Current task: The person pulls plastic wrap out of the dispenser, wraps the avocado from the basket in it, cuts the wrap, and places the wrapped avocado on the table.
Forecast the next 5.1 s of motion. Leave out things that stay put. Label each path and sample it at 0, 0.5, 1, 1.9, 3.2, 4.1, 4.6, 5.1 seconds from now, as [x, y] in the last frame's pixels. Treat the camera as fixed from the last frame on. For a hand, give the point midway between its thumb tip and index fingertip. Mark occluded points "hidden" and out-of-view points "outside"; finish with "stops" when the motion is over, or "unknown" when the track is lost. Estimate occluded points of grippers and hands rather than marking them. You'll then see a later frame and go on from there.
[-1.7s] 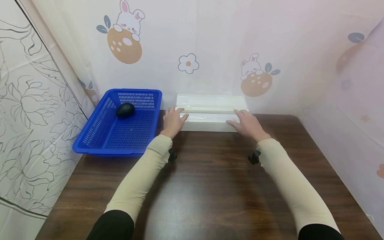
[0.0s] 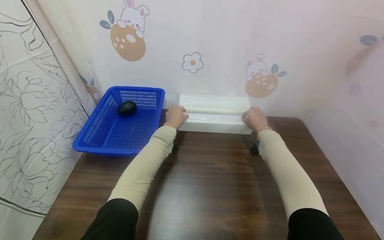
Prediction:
left hand: [192, 112] [193, 113] [194, 114] [200, 114] [202, 109] [202, 109] [200, 112] [196, 108]
right hand: [250, 118] [252, 116] [252, 114] [252, 110] [254, 111] [253, 113] [250, 116] [251, 113]

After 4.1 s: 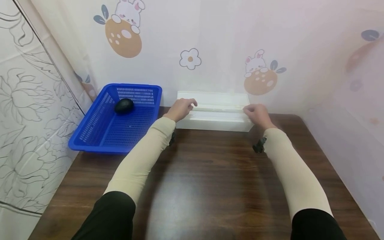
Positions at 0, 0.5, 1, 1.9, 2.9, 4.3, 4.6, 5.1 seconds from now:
clear plastic wrap sheet: [217, 111] [217, 111] [215, 109] [215, 108] [216, 104] [217, 102] stops
left hand: [200, 107] [198, 109] [194, 106] [193, 103] [192, 96] [193, 90] [193, 89] [192, 87]
right hand: [252, 111] [249, 113] [250, 110] [252, 106] [257, 101] [261, 96] [262, 94] [264, 93]

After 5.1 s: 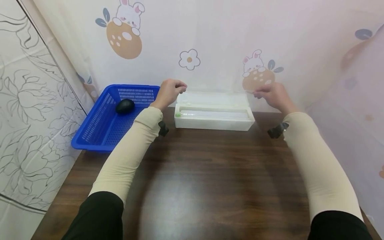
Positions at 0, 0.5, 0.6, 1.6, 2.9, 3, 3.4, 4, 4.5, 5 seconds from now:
clear plastic wrap sheet: [217, 100] [217, 99] [217, 99] [218, 97] [219, 92] [219, 92] [220, 90] [221, 90] stops
left hand: [191, 87] [192, 85] [192, 85] [191, 81] [192, 70] [192, 70] [192, 69] [192, 65] stops
right hand: [261, 92] [262, 90] [263, 90] [266, 85] [275, 77] [276, 76] [279, 76] [283, 73] [285, 74] [288, 75]

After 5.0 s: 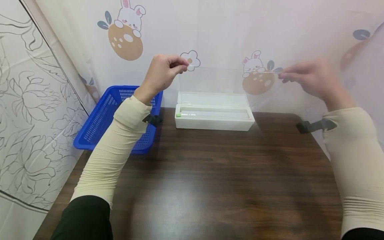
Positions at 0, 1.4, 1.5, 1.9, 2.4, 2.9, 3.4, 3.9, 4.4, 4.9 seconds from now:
clear plastic wrap sheet: [223, 89] [225, 106] [225, 111] [224, 121] [222, 135] [221, 144] [218, 149] [219, 149] [219, 151] [217, 152]
left hand: [193, 66] [193, 100] [192, 105] [191, 125] [190, 149] [190, 166] [189, 176] [189, 178] [190, 180] [191, 184]
right hand: [286, 75] [295, 112] [295, 118] [291, 135] [283, 156] [275, 172] [266, 181] [268, 179] [267, 184] [259, 185]

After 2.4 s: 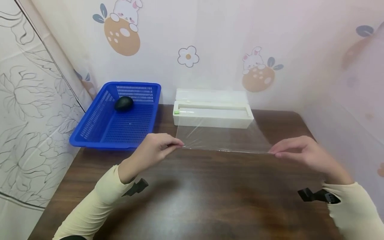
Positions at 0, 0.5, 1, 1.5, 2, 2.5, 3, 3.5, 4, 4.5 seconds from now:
clear plastic wrap sheet: [220, 134] [219, 143] [217, 148] [217, 147] [217, 149] stops
left hand: [187, 148] [188, 164] [187, 175] [187, 177] [188, 179] [189, 183] [187, 183] [188, 182] [186, 179] [186, 176]
right hand: [282, 156] [274, 172] [264, 180] [267, 178] [266, 183] [257, 184] [259, 177] [259, 180] stops

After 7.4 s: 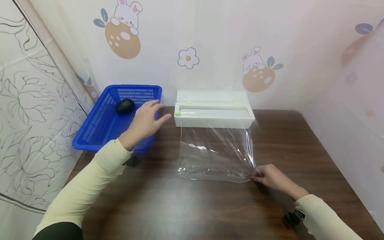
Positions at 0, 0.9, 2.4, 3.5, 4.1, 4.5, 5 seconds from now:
left hand: [173, 110] [158, 93] [131, 80] [117, 85] [113, 94] [117, 100] [126, 102]

